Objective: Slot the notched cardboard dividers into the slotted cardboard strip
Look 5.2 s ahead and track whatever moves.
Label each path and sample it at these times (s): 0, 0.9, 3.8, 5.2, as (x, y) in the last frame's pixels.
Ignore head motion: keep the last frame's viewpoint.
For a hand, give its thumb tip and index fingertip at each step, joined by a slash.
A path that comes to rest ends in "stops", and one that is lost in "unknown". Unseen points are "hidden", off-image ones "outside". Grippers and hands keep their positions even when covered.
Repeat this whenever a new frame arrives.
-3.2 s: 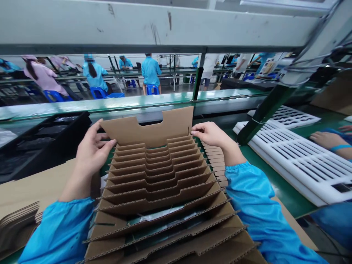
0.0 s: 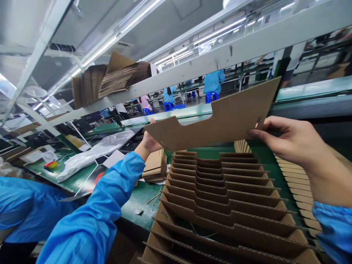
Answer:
notched cardboard divider: (203, 131) (206, 142) hidden (209, 159)
notched cardboard divider: (153, 159) (153, 159) (190, 150) (207, 137)
left hand: (166, 123)/(180, 134) (176, 147)/(173, 145) (156, 141)/(160, 138) (181, 148)/(178, 146)
right hand: (249, 132)/(252, 133) (246, 142)/(258, 147) (216, 155)/(217, 149) (253, 135)/(252, 137)

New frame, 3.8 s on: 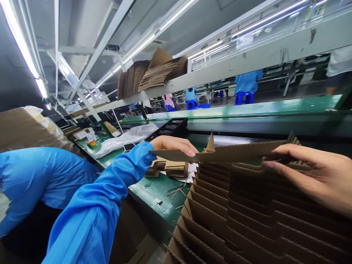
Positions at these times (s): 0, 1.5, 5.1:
notched cardboard divider: (225, 154) (246, 144) (243, 162)
notched cardboard divider: hidden (161, 160) (242, 136)
left hand: (187, 139)/(189, 137) (209, 150)/(204, 148) (197, 139)/(196, 137)
right hand: (264, 167)/(261, 159) (315, 151)/(312, 153) (290, 144)/(290, 134)

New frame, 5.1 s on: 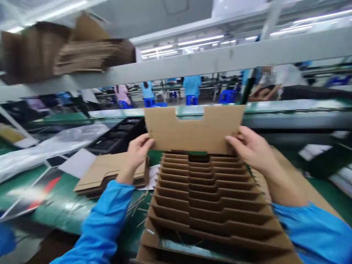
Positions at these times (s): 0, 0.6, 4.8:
notched cardboard divider: (193, 133) (197, 128) (195, 153)
notched cardboard divider: (107, 166) (107, 166) (190, 129)
left hand: (153, 139)/(153, 136) (161, 137)/(163, 134) (162, 128)/(162, 126)
right hand: (224, 136)/(223, 128) (234, 133)/(234, 128) (230, 137)/(239, 137)

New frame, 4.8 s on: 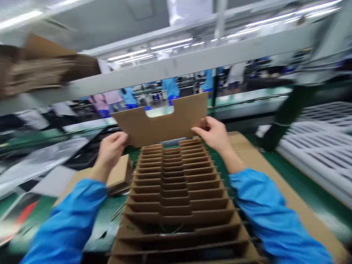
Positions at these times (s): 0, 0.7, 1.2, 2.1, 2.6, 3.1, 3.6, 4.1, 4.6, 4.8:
notched cardboard divider: (162, 128) (167, 124) (168, 120) (171, 117) (167, 124) (168, 128) (165, 136) (168, 137) (167, 137) (165, 138)
left hand: (131, 131)/(133, 129) (137, 141)/(135, 131) (135, 144)/(133, 142) (141, 145)/(135, 153) (137, 137)/(137, 135) (140, 140)/(139, 141) (141, 143)/(138, 136) (136, 140)/(134, 128) (138, 141)/(134, 129) (140, 142)/(133, 130)
right hand: (190, 128)/(197, 127) (193, 125)/(194, 123) (191, 125)/(194, 121) (193, 123)/(197, 121) (190, 125)/(193, 123) (195, 128)/(194, 124) (196, 133)/(196, 134) (201, 130)/(193, 118) (197, 132)/(193, 118) (197, 131)/(193, 118)

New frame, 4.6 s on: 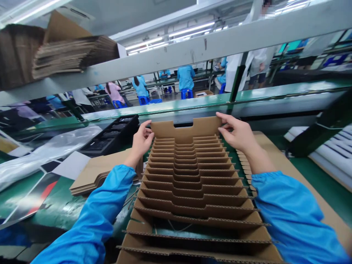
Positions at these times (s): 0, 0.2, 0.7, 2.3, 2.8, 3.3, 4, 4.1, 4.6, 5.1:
notched cardboard divider: (184, 133) (181, 133) (185, 138) (184, 141) stops
notched cardboard divider: (100, 167) (100, 167) (100, 167) (103, 149) (143, 145) (167, 133) (168, 132) (168, 133) (181, 117) (183, 119)
left hand: (153, 134)/(150, 122) (155, 135)/(149, 122) (154, 134)/(156, 131) (102, 160)/(111, 141) (127, 161)/(139, 158) unknown
right hand: (219, 130)/(215, 114) (218, 129)/(215, 114) (222, 132)/(215, 130) unknown

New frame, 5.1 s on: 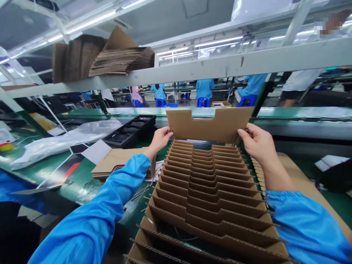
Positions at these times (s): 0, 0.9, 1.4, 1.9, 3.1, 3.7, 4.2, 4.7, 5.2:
notched cardboard divider: (206, 128) (203, 139) (206, 139) (203, 144) (202, 149) stops
notched cardboard divider: (118, 159) (118, 159) (118, 159) (118, 159) (134, 157) (128, 153) (169, 160) (188, 131) (204, 122)
left hand: (174, 134)/(171, 136) (174, 138)/(169, 121) (173, 136)/(177, 124) (172, 139)/(177, 136) (128, 161)/(132, 149) (128, 157)/(130, 143) (162, 165)/(174, 152) (142, 127)/(152, 132) (171, 130)/(169, 130)
right hand: (238, 131)/(236, 127) (239, 143)/(236, 133) (242, 139)/(237, 130) (243, 146)/(230, 139) (246, 145)/(238, 141) (243, 142)/(236, 137) (216, 152)/(208, 151) (224, 138)/(228, 146) (236, 131)/(236, 130)

